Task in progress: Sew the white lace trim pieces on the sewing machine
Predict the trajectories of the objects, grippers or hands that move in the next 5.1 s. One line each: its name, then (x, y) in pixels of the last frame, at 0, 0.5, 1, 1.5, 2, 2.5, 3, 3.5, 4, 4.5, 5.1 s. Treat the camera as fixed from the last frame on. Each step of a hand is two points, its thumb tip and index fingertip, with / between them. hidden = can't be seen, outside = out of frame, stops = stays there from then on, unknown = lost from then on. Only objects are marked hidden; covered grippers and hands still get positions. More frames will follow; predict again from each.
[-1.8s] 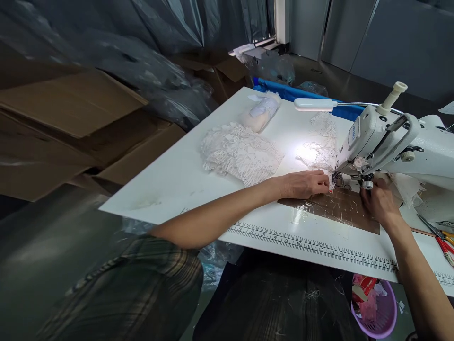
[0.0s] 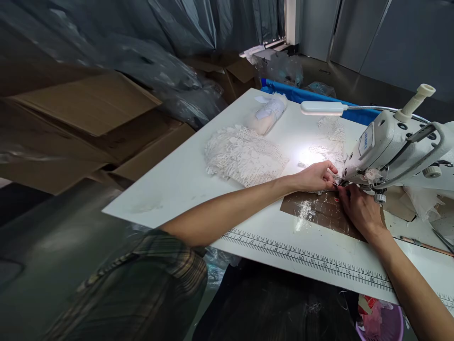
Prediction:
white lace trim piece: (331, 170) (323, 189) (333, 192) (327, 194) (331, 193) (333, 185) (333, 184) (334, 186) (334, 181) (332, 174) (332, 174)
blue thread snips: (338, 187) (351, 193) (367, 201) (387, 211) stops
left hand: (335, 186)/(337, 176) (334, 191)/(337, 181) (336, 193)/(336, 194) (334, 188)/(334, 192) (332, 186)/(327, 194) (332, 196)/(330, 197) (333, 202)/(334, 198) (332, 201)/(332, 197) (333, 202)/(331, 198) (333, 202)/(330, 198) (332, 201)/(334, 191)
right hand: (338, 187)/(344, 190) (351, 211)/(348, 211) (358, 197)/(351, 195) (358, 199)/(350, 196) (349, 202)/(341, 192) (345, 206)/(335, 195) (360, 198)/(353, 195) (348, 204)/(336, 194) (352, 203)/(339, 193) (345, 206)/(336, 195) (353, 199)/(345, 199)

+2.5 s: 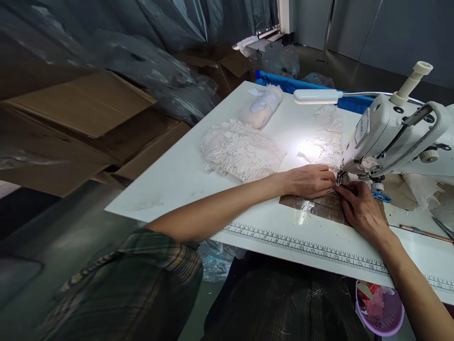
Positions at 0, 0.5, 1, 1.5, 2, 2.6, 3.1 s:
white lace trim piece: (331, 176) (331, 176) (332, 178) (331, 172) (330, 166) stops
left hand: (330, 187)/(329, 189) (331, 193)/(332, 189) (331, 193)/(331, 189) (331, 193)/(330, 190) (331, 193)/(329, 189) (330, 192)/(333, 183) (331, 191)/(333, 179)
right hand: (344, 197)/(334, 187) (358, 189)/(352, 186) (346, 196)/(334, 186) (350, 194)/(337, 184) (344, 197)/(334, 187) (352, 189)/(344, 191) (359, 195)/(358, 189)

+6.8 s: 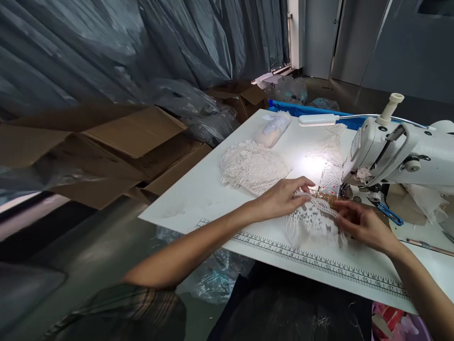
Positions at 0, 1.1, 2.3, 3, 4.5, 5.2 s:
white lace trim piece: (314, 218) (314, 215) (315, 212) (320, 213) (330, 194) (330, 191)
left hand: (308, 197)/(314, 188) (337, 205)/(337, 203) (336, 202)/(336, 200) (334, 187)/(332, 183) (331, 207)/(329, 212) (331, 208)/(328, 212)
right hand: (334, 218)/(328, 207) (332, 209)/(335, 216) (336, 208)/(344, 208) (332, 210)/(332, 209) (349, 219)/(337, 219) (346, 211)/(333, 201)

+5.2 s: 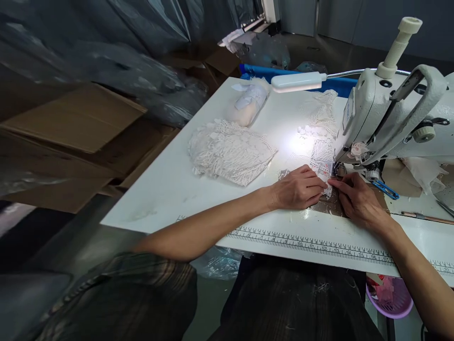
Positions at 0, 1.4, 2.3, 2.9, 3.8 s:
white lace trim piece: (322, 171) (321, 170) (323, 161) (325, 159) (326, 153)
left hand: (323, 190)/(321, 194) (324, 196)/(324, 182) (328, 187)/(329, 180) (326, 184)/(332, 177) (327, 182)/(331, 175)
right hand: (340, 191)/(326, 182) (341, 198)/(326, 192) (341, 197)/(326, 189) stops

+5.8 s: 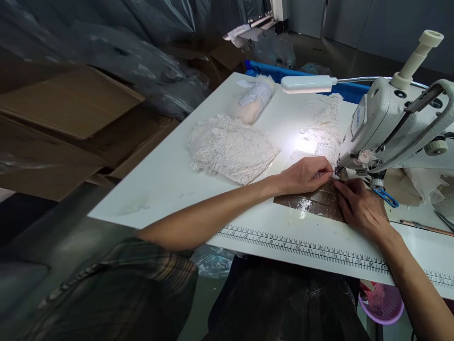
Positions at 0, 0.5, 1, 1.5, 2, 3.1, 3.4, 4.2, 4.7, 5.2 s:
white lace trim piece: (326, 153) (325, 157) (326, 156) (326, 154) (327, 152) (324, 146) (325, 145) (325, 172) (322, 152) (315, 164)
blue thread snips: (384, 195) (384, 195) (384, 195) (387, 189) (372, 188) (334, 175) (332, 173) (370, 187) hidden hidden
left hand: (330, 172)/(329, 176) (329, 183)/(328, 186) (332, 184)/(329, 186) (332, 185)/(330, 185) (329, 181)/(333, 182) (331, 175)/(331, 163) (330, 175)/(332, 162) (332, 168)/(332, 170) (335, 177)/(329, 177) (327, 259)/(309, 254)
right hand: (341, 195)/(331, 182) (342, 199)/(331, 188) (345, 198)/(332, 191) (377, 185)/(369, 180) (370, 190)/(368, 190) (337, 174)/(342, 182) (335, 171)/(341, 176) (371, 192)/(370, 190) (354, 188)/(353, 183) (349, 185)/(344, 181)

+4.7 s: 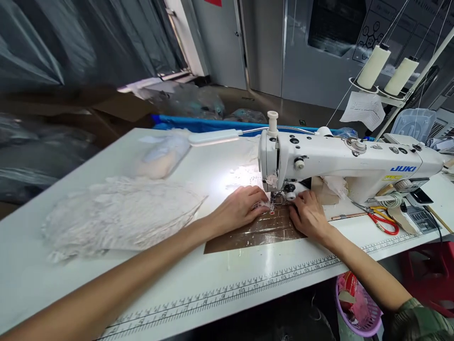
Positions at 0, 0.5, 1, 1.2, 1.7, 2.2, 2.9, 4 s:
white lace trim piece: (254, 186) (250, 198) (259, 185) (259, 185) (258, 186) (258, 186) (258, 186) (254, 186)
left hand: (268, 203)/(265, 206) (265, 282)/(250, 290) (264, 212)/(265, 211) (266, 206)/(266, 209) (267, 209)/(264, 215) (265, 213)/(266, 216) (263, 216)/(265, 216) (265, 216)/(272, 198)
right hand: (290, 207)/(291, 203) (286, 206)/(283, 204) (285, 208)/(281, 204) (284, 208)/(281, 207) (283, 210)/(273, 209) (282, 213)/(272, 210) (282, 216)/(273, 209) (285, 202)/(288, 202)

